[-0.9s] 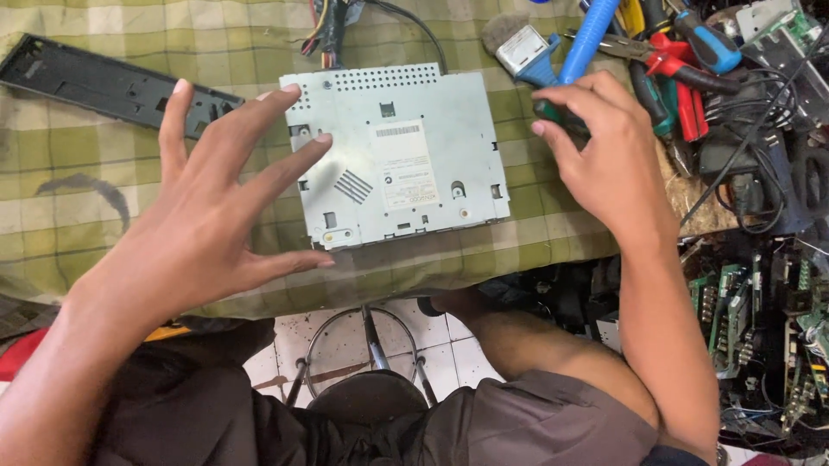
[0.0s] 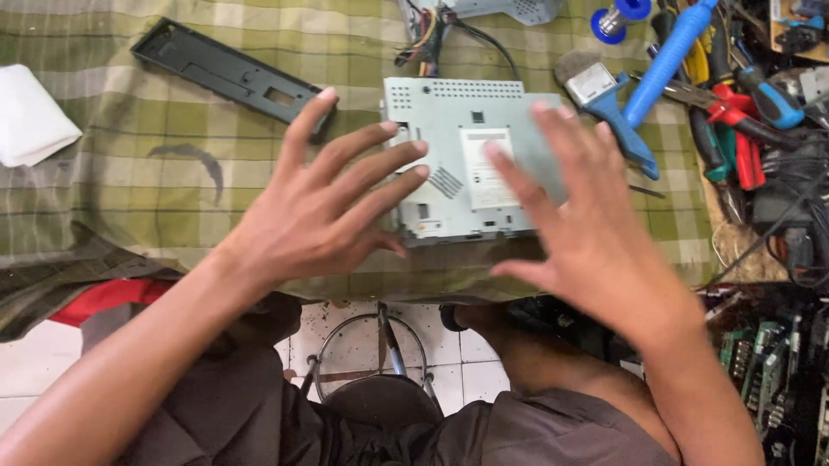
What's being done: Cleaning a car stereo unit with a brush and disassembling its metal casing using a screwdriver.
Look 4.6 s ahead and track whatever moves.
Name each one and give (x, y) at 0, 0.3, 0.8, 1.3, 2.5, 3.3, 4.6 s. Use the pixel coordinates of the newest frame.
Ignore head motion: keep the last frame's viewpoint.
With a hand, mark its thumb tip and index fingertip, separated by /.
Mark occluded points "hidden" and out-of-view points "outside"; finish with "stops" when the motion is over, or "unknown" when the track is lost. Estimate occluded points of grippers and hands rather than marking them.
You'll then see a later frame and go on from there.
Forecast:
silver metal car stereo unit: (477, 162) (510, 142) (556, 75) (509, 107) (469, 139) (472, 131) (477, 128)
left hand: (421, 256)/(428, 167) (466, 250)/(425, 179) (432, 188)/(395, 109) (439, 192)/(357, 53) (421, 171)/(355, 59) (495, 241)/(505, 162) (488, 277)/(473, 163)
right hand: (493, 277)/(483, 143) (433, 247)/(455, 138) (562, 145)/(653, 73) (602, 126)/(631, 70) (576, 279)/(551, 99) (570, 233)/(578, 154) (549, 242)/(549, 165)

